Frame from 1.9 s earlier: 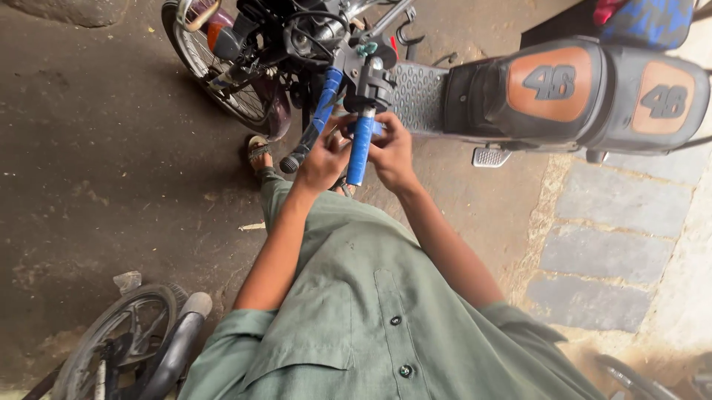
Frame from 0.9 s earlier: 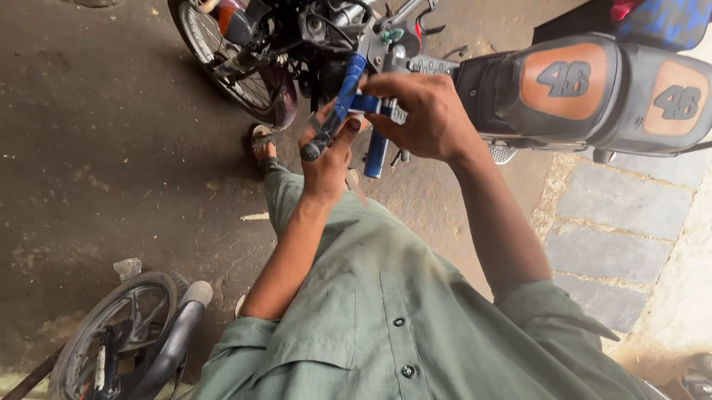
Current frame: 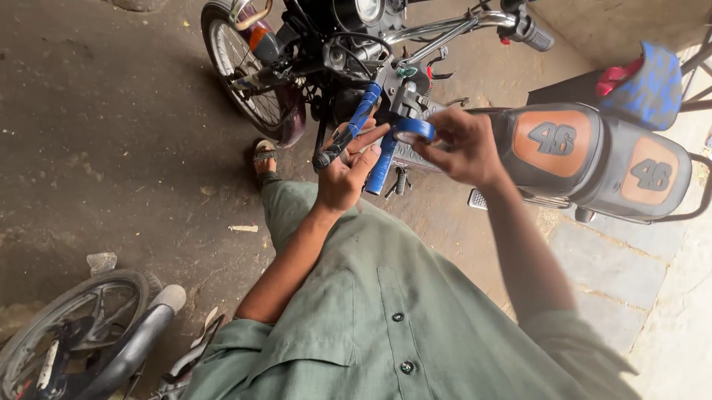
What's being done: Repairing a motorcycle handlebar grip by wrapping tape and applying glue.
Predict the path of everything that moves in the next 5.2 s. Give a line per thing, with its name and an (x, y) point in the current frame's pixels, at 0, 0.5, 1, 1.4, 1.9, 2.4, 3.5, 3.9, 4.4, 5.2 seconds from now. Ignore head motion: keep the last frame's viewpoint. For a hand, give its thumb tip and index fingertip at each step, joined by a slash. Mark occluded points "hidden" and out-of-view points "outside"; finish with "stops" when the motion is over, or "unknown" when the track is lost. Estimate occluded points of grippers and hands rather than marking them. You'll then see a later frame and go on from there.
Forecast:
blue tape roll: (413, 132) (386, 148) (367, 151) (402, 154) (390, 170) (385, 182) (408, 184) (378, 183) (368, 184) (418, 182)
thin hacksaw blade: hidden hidden hidden hidden hidden (366, 216) (325, 204) (299, 203) (270, 201) (336, 210)
left hand: (375, 147)/(370, 120) (380, 153)/(382, 133) (353, 153)/(354, 141) (371, 164)/(361, 135) (380, 172)/(383, 158) (370, 179)/(376, 163) (397, 191)/(394, 168) (372, 192)/(369, 171) (354, 187)/(353, 169) (377, 175)/(378, 181)
right hand: (417, 149)/(425, 134) (380, 157)/(389, 145) (388, 170)/(393, 135) (404, 167)/(410, 148) (385, 184)/(392, 173) (377, 193)/(375, 156) (405, 188)/(407, 158) (367, 186)/(377, 172) (384, 209)/(391, 189) (401, 187)/(413, 187)

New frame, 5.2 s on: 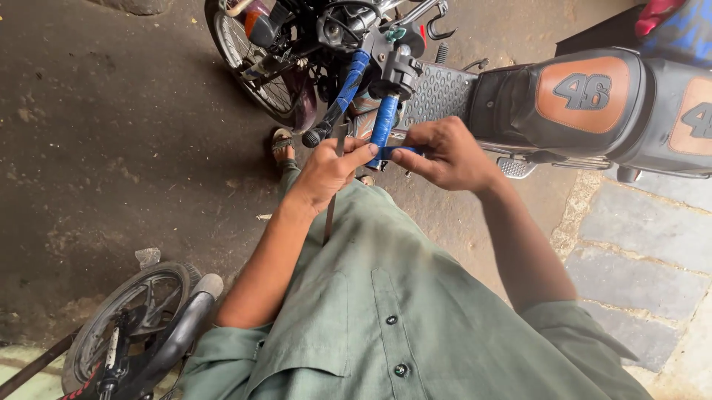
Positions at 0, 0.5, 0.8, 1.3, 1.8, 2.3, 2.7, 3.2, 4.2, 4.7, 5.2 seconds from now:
blue tape roll: (405, 151) (467, 224) (483, 243) (426, 252) (288, 390) outside outside outside hidden hidden hidden
thin hacksaw blade: (334, 189) (337, 193) (319, 187) (294, 178) (248, 342) outside outside outside (342, 207) outside outside
black rubber handlebar grip: hidden hidden hidden hidden hidden outside outside outside (348, 244) (352, 209) (348, 205)
left hand: (372, 150)/(376, 156) (383, 147)/(383, 157) (392, 154)/(366, 163) (358, 206)/(327, 194) (321, 324)/(313, 311) outside outside outside (246, 99)/(220, 97) (422, 37)/(429, 11) (415, 68)/(415, 52)
right hand: (395, 159)/(410, 158) (428, 143)/(418, 146) (469, 236)/(473, 244) (428, 248)/(422, 256) (285, 374)/(293, 377) outside outside outside (331, 244)/(368, 235) (340, 194)/(378, 191) (339, 186)/(377, 186)

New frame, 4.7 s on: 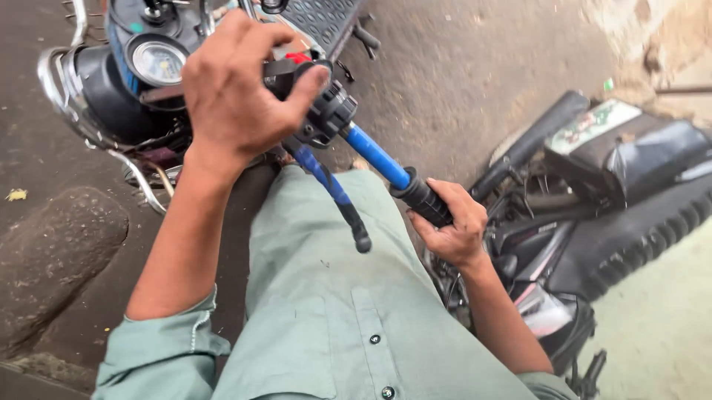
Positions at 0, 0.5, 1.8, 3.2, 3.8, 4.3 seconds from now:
thin hacksaw blade: (267, 71) (234, 53) (244, 22) outside outside outside
black rubber handlebar grip: (428, 202) (425, 209) (416, 196) (373, 199) (356, 199) (352, 192)
left hand: (315, 75)/(289, 51) (336, 87)/(312, 70) (336, 91)/(306, 85) (302, 56)/(285, 44) (276, 81)/(272, 64) (284, 58)/(284, 42)
right hand: (411, 210)/(432, 179) (407, 214)/(427, 180) (462, 250)/(453, 178) (423, 166)/(394, 178) (367, 258)/(360, 207) (392, 196)/(371, 190)

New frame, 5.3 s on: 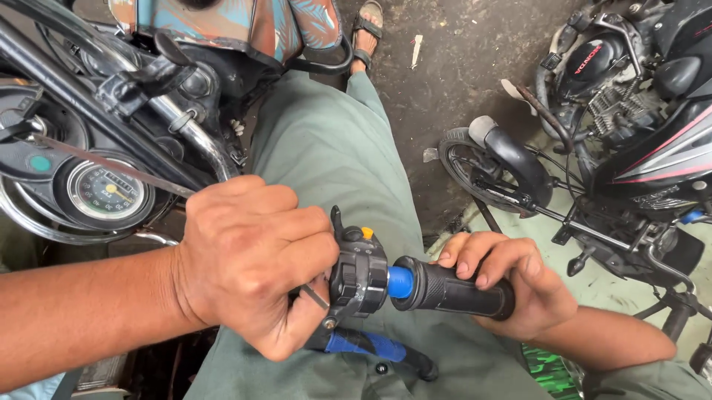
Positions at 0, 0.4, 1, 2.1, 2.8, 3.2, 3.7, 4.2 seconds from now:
thin hacksaw blade: (180, 191) (175, 248) (149, 244) (141, 224) (155, 208) (157, 227) hidden hidden
black rubber handlebar grip: (453, 291) (452, 298) (452, 278) (446, 272) (435, 272) (432, 264) stops
left hand: (314, 281)/(299, 268) (310, 283)/(303, 279) (300, 296)/(290, 289) (296, 290)/(271, 279) (305, 283)/(286, 272) (309, 279)/(288, 270) (368, 319)/(388, 279) (418, 322)/(439, 298)
right hand: (531, 265)/(488, 290) (500, 311)/(479, 288) (444, 282)/(453, 264) (432, 305)/(432, 273) (428, 303)/(429, 272) (435, 317)/(441, 299) (577, 287)/(569, 268) outside

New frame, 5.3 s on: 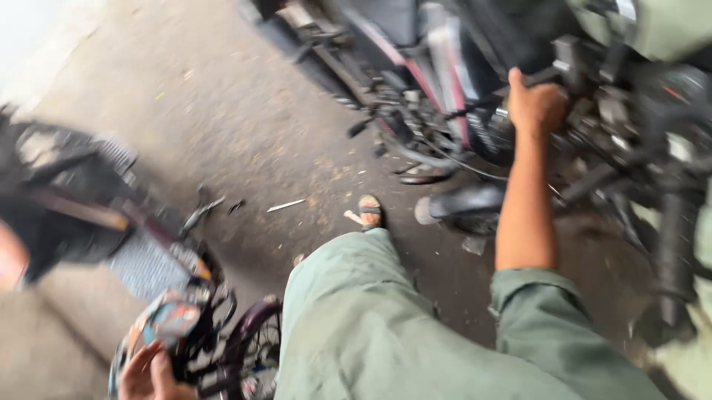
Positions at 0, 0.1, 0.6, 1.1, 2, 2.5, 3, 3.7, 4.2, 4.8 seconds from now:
metal hammer with black handle: (517, 89) (486, 89) (301, 181) outside outside outside outside outside outside outside
left hand: (158, 354)/(157, 349) (163, 376)/(155, 372) outside outside outside outside outside outside outside outside
right hand: (515, 74)/(534, 95) (484, 92)/(506, 97) (303, 156)/(307, 167) outside (169, 391)/(173, 383) (170, 398)/(180, 388) outside outside outside outside

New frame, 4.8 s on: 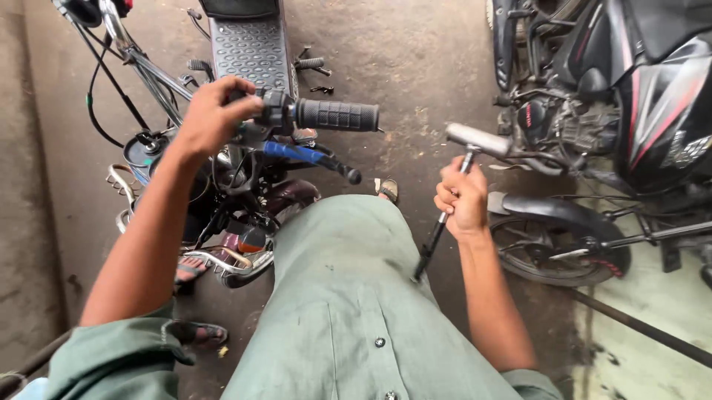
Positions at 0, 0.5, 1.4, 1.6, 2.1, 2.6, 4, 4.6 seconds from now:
metal hammer with black handle: (454, 194) (429, 166) (389, 152) (483, 172) (372, 187) (405, 170) (450, 174) (409, 170)
left hand: (258, 103)/(253, 95) (247, 79)/(235, 104) (249, 84)/(244, 102) (255, 85)/(247, 103) (255, 89)/(256, 107) (252, 88)/(249, 106) stops
right hand: (448, 174)/(455, 169) (440, 151)/(420, 169) (398, 150)/(390, 182) (511, 163)/(474, 179) (382, 166)/(367, 191) (409, 156)/(403, 187) (494, 173)/(454, 179) (431, 151)/(407, 177)

